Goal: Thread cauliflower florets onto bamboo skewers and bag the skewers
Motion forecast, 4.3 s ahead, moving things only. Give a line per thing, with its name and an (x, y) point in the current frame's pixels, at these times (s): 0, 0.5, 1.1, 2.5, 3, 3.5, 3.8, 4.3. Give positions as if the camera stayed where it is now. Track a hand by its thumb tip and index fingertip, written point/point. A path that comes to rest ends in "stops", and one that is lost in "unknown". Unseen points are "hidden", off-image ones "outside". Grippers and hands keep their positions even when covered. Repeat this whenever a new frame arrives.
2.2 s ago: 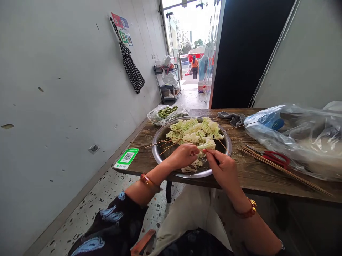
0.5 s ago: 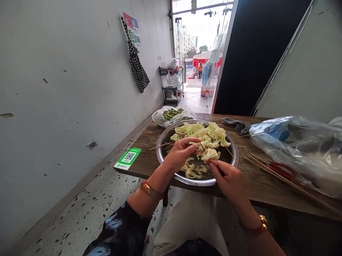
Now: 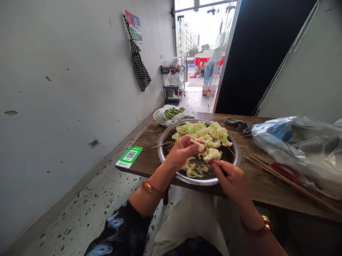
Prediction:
bamboo skewer with cauliflower: (211, 155) (209, 155) (210, 155) (209, 154) (213, 152) (215, 149) stops
small cauliflower floret: (197, 144) (196, 144) (196, 143) (204, 149) (210, 150) hidden hidden hidden
left hand: (201, 145)/(198, 144) (198, 143)/(198, 141) (197, 144)/(195, 144) (208, 149)/(204, 155) (213, 151)/(210, 156) (193, 157)/(192, 158) (193, 158)/(195, 157) (193, 158)/(192, 160)
right hand: (213, 165)/(208, 163) (212, 165)/(206, 165) (211, 166)/(206, 164) (211, 165)/(206, 160) (214, 161)/(209, 159) (219, 159)/(212, 157) stops

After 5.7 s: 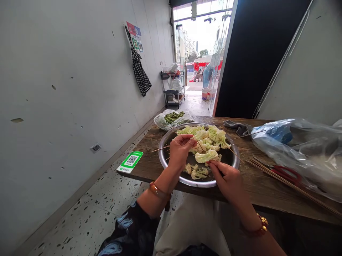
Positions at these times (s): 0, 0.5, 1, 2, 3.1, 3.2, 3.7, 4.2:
small cauliflower floret: (193, 142) (192, 143) (194, 145) (206, 151) (205, 151) (206, 151) (206, 150) (209, 150)
left hand: (196, 139)/(193, 136) (196, 142)/(192, 139) (195, 145)/(195, 144) (205, 152)/(206, 155) (208, 152)/(205, 154) (208, 151)/(206, 155) (207, 149)/(205, 156) (210, 149)/(206, 156)

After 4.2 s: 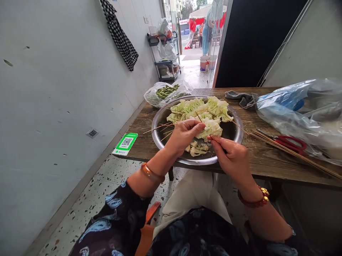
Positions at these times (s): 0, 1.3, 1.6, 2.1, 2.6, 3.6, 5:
bamboo skewer with cauliflower: (208, 129) (217, 123) (215, 123) (215, 123) (217, 120) (220, 121) (206, 130)
small cauliflower floret: hidden hidden hidden hidden (199, 147) (196, 110) (184, 112)
left hand: (209, 124)/(204, 133) (199, 146)/(198, 147) (198, 121)/(197, 124) (200, 115)/(200, 115) (193, 149)/(199, 153) (204, 112)/(197, 106) (191, 110)/(186, 109)
right hand: (213, 142)/(206, 139) (223, 137)/(216, 135) (223, 137)/(214, 136) (223, 136)/(214, 136) (225, 136)/(215, 135) (228, 136)/(218, 137) (213, 145)/(207, 139)

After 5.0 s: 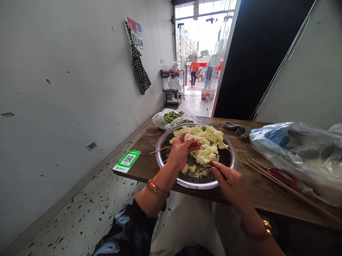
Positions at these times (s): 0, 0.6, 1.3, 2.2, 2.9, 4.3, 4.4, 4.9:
small cauliflower floret: (190, 138) (192, 141) (192, 140) (197, 146) (203, 150) (205, 150) (206, 152) hidden
left hand: (196, 137)/(192, 135) (196, 141)/(194, 139) (194, 139)/(192, 138) (199, 144)/(196, 145) (205, 146)/(201, 150) (208, 149)/(205, 152) (208, 150)/(206, 152) (200, 137)/(205, 144)
right hand: (213, 170)/(208, 164) (213, 168)/(208, 163) (212, 170)/(206, 166) (213, 171)/(207, 167) (211, 170)/(207, 167) (209, 168)/(206, 172) stops

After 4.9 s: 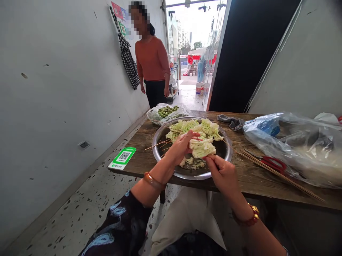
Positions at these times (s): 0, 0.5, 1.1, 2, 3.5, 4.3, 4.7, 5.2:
bamboo skewer with cauliflower: (203, 149) (215, 141) (215, 145) (216, 143) (208, 146) (205, 147) stops
small cauliflower floret: hidden hidden (197, 156) (199, 141) (192, 131) stops
left hand: (196, 130)/(201, 136) (195, 158)/(195, 158) (193, 161)/(194, 162) (203, 142)/(199, 141) (194, 127)/(191, 126) (195, 126)/(192, 130) (197, 128)/(195, 131) (197, 129)/(197, 131)
right hand: (208, 158)/(203, 162) (219, 151)/(214, 153) (219, 156)/(214, 157) (221, 154)/(214, 156) (214, 155)/(209, 158) (211, 157)/(207, 160) stops

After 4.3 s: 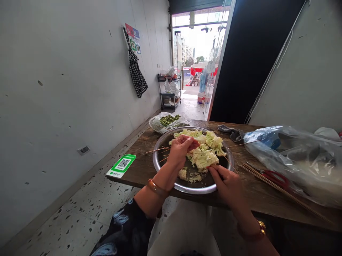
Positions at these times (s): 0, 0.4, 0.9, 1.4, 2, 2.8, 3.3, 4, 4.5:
bamboo skewer with cauliflower: (205, 159) (206, 159) (206, 159) (206, 159) (207, 160) (208, 159) (211, 154) (215, 154) (216, 154)
small cauliflower floret: (194, 144) (195, 145) (194, 144) (195, 144) (195, 144) (206, 147) hidden hidden hidden
pale cauliflower floret: (183, 174) (183, 174) (183, 174) (183, 174) (183, 174) (183, 174) (183, 174) (185, 174) (194, 168)
left hand: (195, 137)/(192, 140) (197, 139)/(195, 142) (197, 140)/(197, 142) (199, 142)/(199, 144) (200, 143)/(199, 145) (209, 148)/(205, 155) (204, 142)/(205, 141) (185, 171)/(193, 171) (191, 172)/(200, 170)
right hand: (211, 169)/(206, 172) (211, 169)/(207, 171) (211, 170)/(207, 171) (212, 170)/(207, 170) (211, 169)/(208, 171) (212, 170)/(208, 173) (215, 166)/(210, 169) (219, 167)/(213, 167) (220, 166)/(213, 168)

